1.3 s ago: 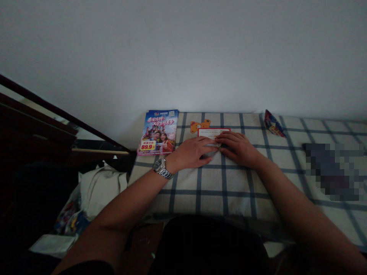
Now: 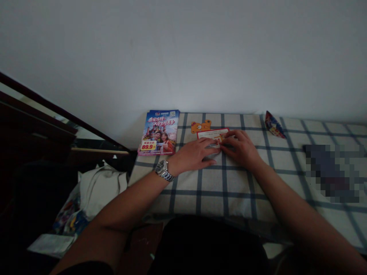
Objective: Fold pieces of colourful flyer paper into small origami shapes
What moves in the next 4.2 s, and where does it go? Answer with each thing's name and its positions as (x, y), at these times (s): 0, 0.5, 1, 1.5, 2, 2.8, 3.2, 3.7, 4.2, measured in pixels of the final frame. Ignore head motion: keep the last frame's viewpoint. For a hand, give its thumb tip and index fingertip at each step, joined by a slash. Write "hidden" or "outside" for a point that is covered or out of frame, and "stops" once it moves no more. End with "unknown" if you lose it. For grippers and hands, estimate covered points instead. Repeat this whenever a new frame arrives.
right hand: (222, 146)/(220, 144) (222, 146)/(223, 148) (222, 147)/(223, 148) (227, 141)/(227, 142) (232, 132)/(233, 135) (226, 143)/(228, 143) (222, 147)/(222, 148) (219, 150)/(220, 150) (222, 148)/(222, 149)

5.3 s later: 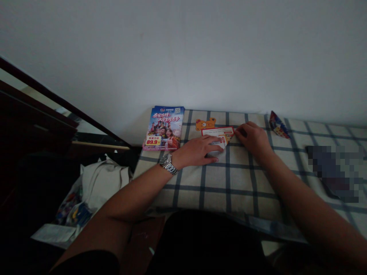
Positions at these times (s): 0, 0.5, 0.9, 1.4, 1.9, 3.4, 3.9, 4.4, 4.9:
left hand: (218, 160)/(222, 152) (218, 160)/(223, 152) (217, 160)/(222, 152) (218, 159)/(223, 153) (218, 160)/(223, 153) (217, 157)/(223, 153) (216, 154)/(221, 151) (215, 152)/(219, 150) (216, 149)/(220, 143)
right hand: (237, 132)/(237, 133) (235, 133)/(235, 134) (238, 132)/(238, 134) (229, 142)/(225, 140) (231, 147)/(223, 141) (228, 148)/(223, 145) (228, 149)/(222, 147) (227, 150)/(222, 146) (225, 153)/(220, 149)

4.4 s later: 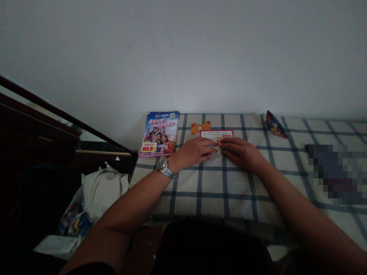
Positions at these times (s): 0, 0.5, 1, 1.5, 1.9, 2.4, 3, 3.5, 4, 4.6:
left hand: (213, 155)/(217, 153) (213, 152)/(217, 146) (213, 148)/(215, 144) (212, 148)/(214, 141) (213, 147)/(216, 143) (214, 148)/(215, 145) (215, 155)/(220, 147) (217, 159)/(223, 147) (217, 160)/(223, 146) (216, 161)/(221, 148)
right hand: (225, 152)/(219, 149) (223, 156)/(217, 152) (222, 159)/(217, 155) (221, 160)/(217, 156) (222, 160)/(216, 156) (222, 161)/(216, 157) (224, 155)/(218, 149) (226, 150)/(219, 142) stops

